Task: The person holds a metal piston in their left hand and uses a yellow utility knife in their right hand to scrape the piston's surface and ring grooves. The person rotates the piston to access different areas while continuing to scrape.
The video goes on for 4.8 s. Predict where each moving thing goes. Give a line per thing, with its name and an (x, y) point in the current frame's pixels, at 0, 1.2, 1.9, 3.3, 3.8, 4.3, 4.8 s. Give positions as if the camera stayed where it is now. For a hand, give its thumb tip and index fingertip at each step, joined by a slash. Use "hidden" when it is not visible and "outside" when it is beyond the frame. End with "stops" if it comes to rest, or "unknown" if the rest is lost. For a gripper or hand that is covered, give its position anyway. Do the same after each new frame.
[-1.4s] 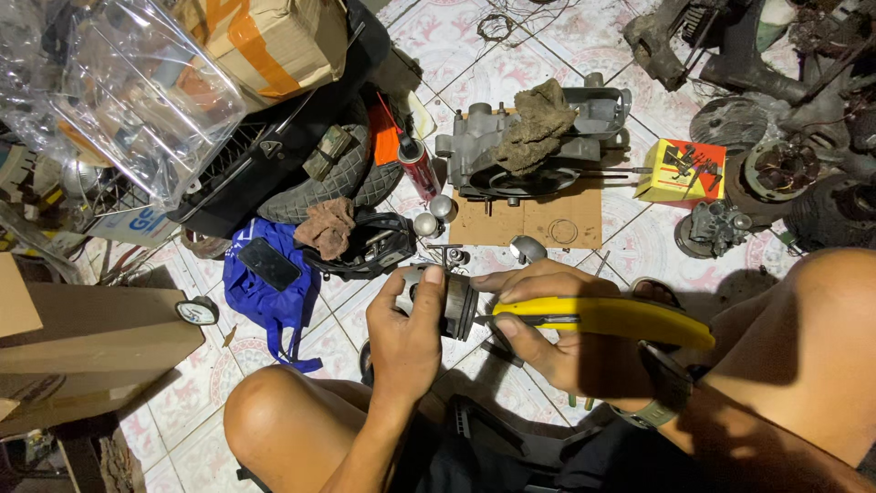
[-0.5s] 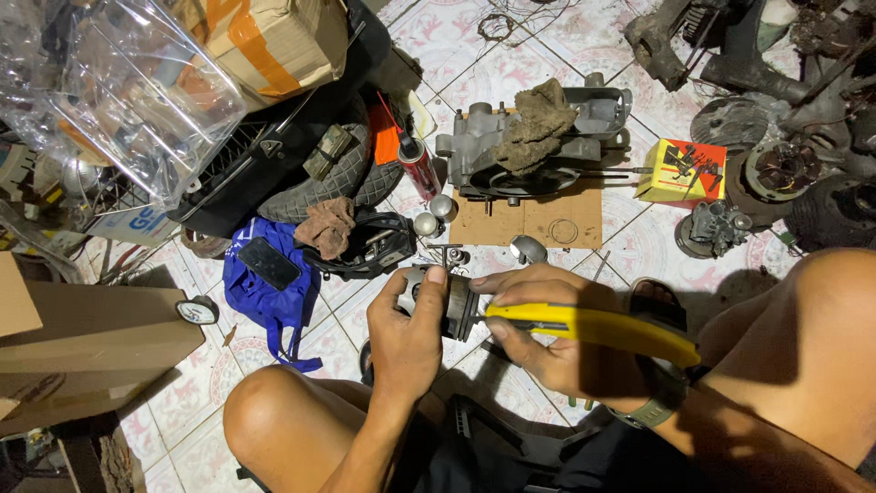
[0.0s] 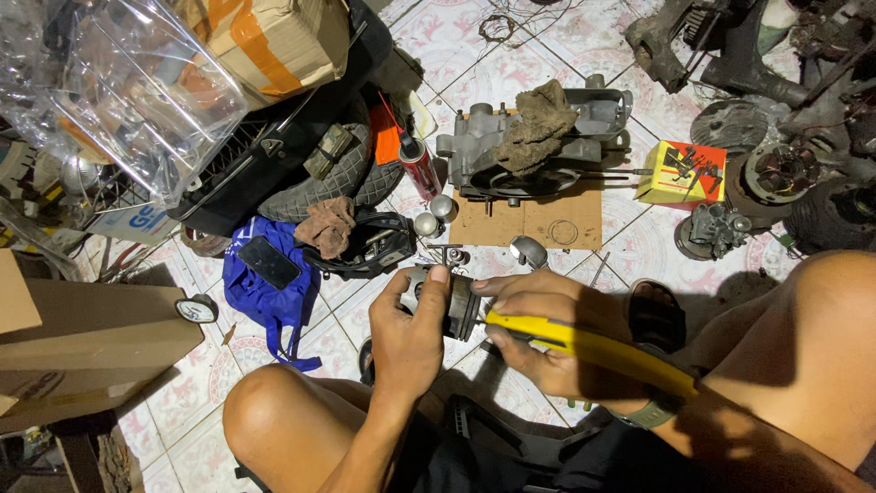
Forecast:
yellow utility knife: (591, 346) (596, 335) (604, 319) (609, 307) (608, 317) (609, 324) (617, 309)
left hand: (438, 276)/(446, 300) (440, 279)/(443, 301) (438, 277)/(441, 304) (438, 285)/(445, 291) (435, 285)/(444, 282) (437, 283)/(444, 287) (438, 292)/(447, 289)
right hand: (490, 342)/(495, 315) (498, 335)/(502, 305) (506, 324)/(507, 299) (511, 321)/(508, 305) (508, 327)/(505, 314) (506, 330)/(506, 308) (517, 324)/(517, 304)

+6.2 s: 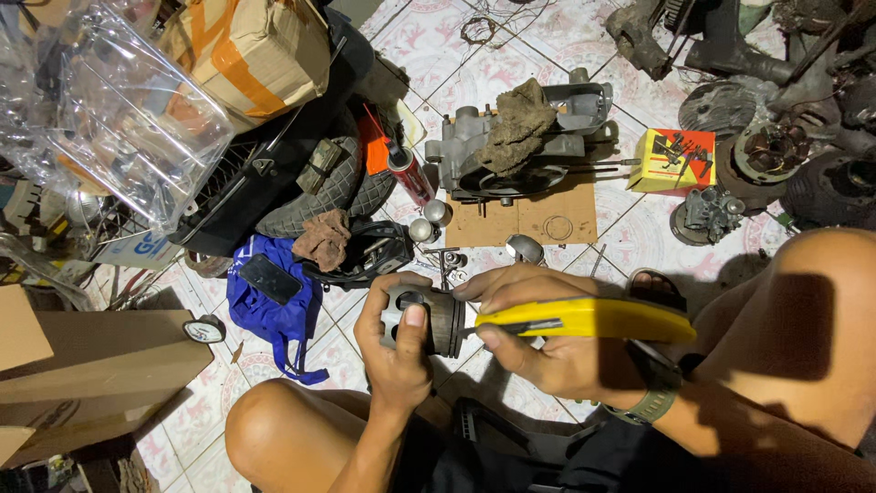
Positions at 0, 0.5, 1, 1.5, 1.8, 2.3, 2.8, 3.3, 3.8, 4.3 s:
yellow utility knife: (583, 318) (577, 320) (574, 325) (564, 332) (557, 336) (557, 338) (569, 309) (573, 296) (572, 306) (571, 309)
left hand: (414, 313)/(425, 295) (412, 302)/(425, 298) (414, 297)/(427, 299) (415, 291)/(425, 304) (414, 288)/(421, 312) (417, 287)/(426, 315) (427, 290)/(434, 306) stops
right hand: (485, 341)/(482, 314) (482, 341)/(481, 312) (478, 343)/(478, 314) (466, 338)/(471, 319) (461, 351)/(468, 330) (464, 343)/(471, 327) (477, 318)/(483, 303) (482, 313)/(485, 290) (481, 320)/(478, 302) (478, 323)/(479, 305)

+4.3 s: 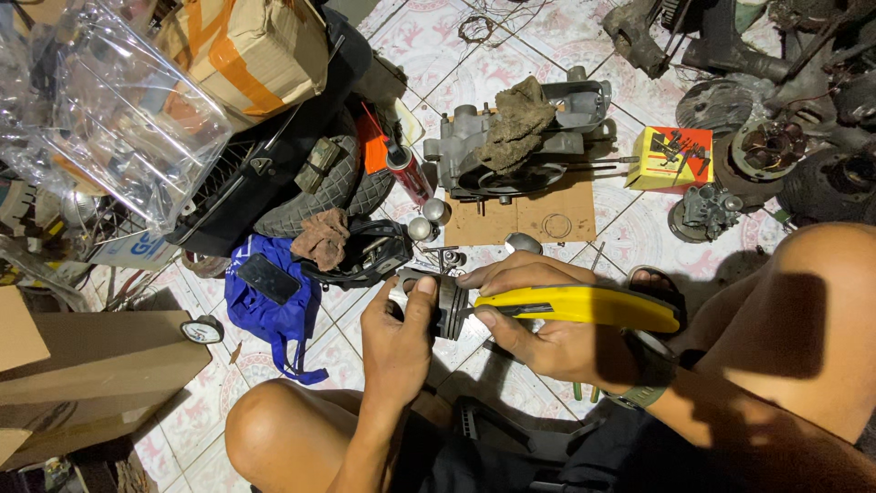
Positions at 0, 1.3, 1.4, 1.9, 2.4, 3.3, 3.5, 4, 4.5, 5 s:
yellow utility knife: (575, 304) (575, 302) (569, 308) (577, 304) (587, 295) stops
left hand: (426, 287)/(431, 302) (426, 287)/(429, 298) (424, 286)/(429, 300) (426, 292)/(429, 306) (428, 302)/(429, 287) (431, 305)/(432, 291) (430, 308)/(430, 288) (428, 310)/(431, 291) (428, 313)/(432, 278) (427, 316)/(431, 285)
right hand: (482, 318)/(482, 300) (484, 315)/(483, 297) (479, 329)/(478, 305) (485, 323)/(481, 302) (494, 317)/(494, 298) (496, 314)/(499, 292) (499, 310)/(492, 289) (501, 320)/(498, 298) (502, 309)/(505, 287) (499, 317)/(496, 295)

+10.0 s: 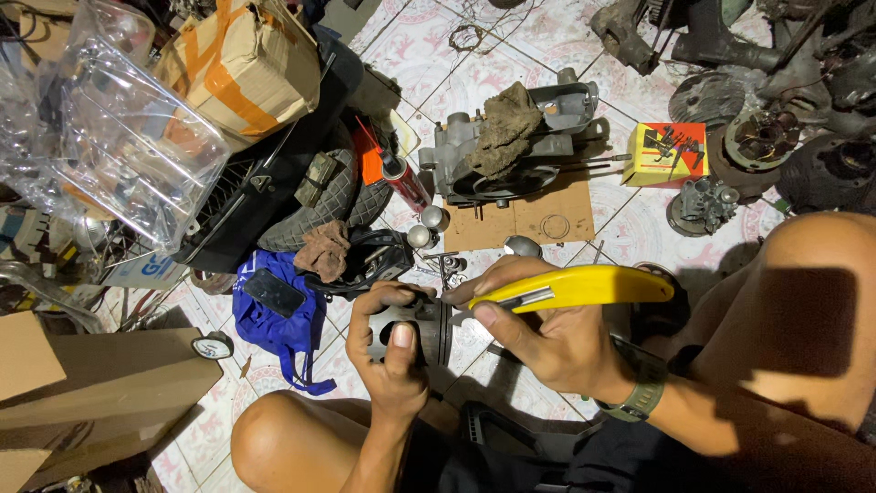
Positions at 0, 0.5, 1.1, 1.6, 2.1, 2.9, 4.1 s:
yellow utility knife: (568, 286) (569, 298) (566, 304) (562, 310) (560, 312) (552, 326) (553, 315)
left hand: (406, 332)/(409, 307) (403, 331)/(408, 306) (400, 325)/(406, 304) (399, 319)/(408, 300) (399, 318)/(407, 299) (398, 308)/(408, 297) (398, 305)/(412, 296)
right hand: (484, 317)/(483, 296) (480, 327)/(477, 305) (476, 332)/(473, 313) (472, 339)/(470, 322) (471, 341)/(473, 327) (463, 352)/(460, 326) (465, 336)/(464, 318)

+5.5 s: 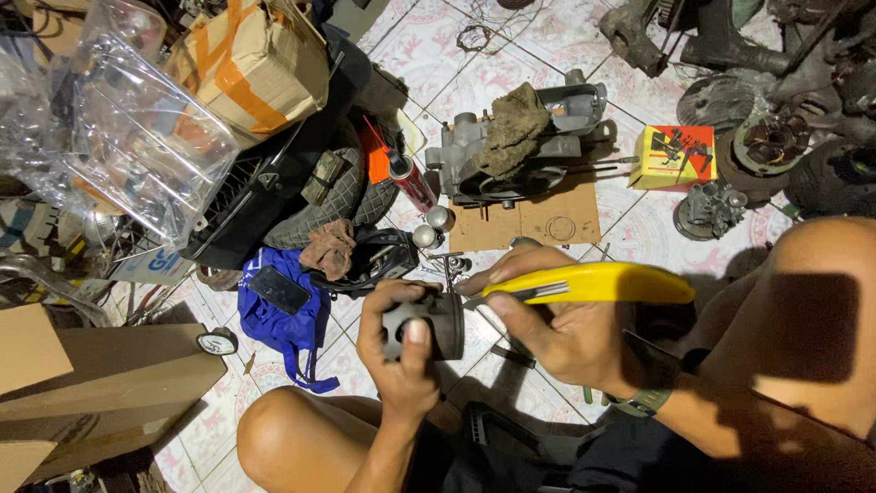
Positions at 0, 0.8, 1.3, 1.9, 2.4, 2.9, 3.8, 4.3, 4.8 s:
gray metal piston: (426, 326) (422, 332) (484, 334) (446, 309) (455, 317) (456, 321) (448, 328) stops
yellow utility knife: (586, 283) (603, 270) (609, 263) (606, 248) (588, 273) (581, 272) (574, 305) (567, 311) (569, 319)
left hand: (414, 329)/(419, 305) (420, 366)/(420, 305) (496, 386)/(477, 280) (406, 284)/(466, 270) (413, 301)/(471, 278) (442, 302)/(462, 287) (401, 296)/(463, 286) stops
right hand: (496, 307)/(495, 286) (520, 301)/(515, 274) (526, 292)/(521, 267) (526, 268)/(522, 250) (503, 301)/(501, 271) (498, 306)/(496, 277) (481, 324)/(476, 299) (479, 327)/(473, 306) (482, 332)/(477, 311)

